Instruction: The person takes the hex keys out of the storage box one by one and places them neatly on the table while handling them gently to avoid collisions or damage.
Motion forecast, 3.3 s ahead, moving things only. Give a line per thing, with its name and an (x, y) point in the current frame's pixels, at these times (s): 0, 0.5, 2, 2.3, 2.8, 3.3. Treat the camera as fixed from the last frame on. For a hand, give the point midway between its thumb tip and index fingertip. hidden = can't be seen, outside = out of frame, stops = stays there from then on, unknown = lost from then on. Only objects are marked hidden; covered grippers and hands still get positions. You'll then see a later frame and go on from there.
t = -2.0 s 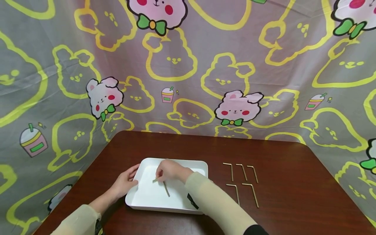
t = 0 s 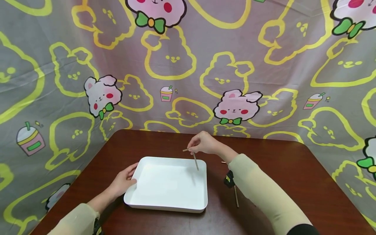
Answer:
gold L-shaped hex key: (195, 159) (220, 167) (269, 194) stops
right hand: (189, 152) (213, 158) (262, 183) (262, 186) stops

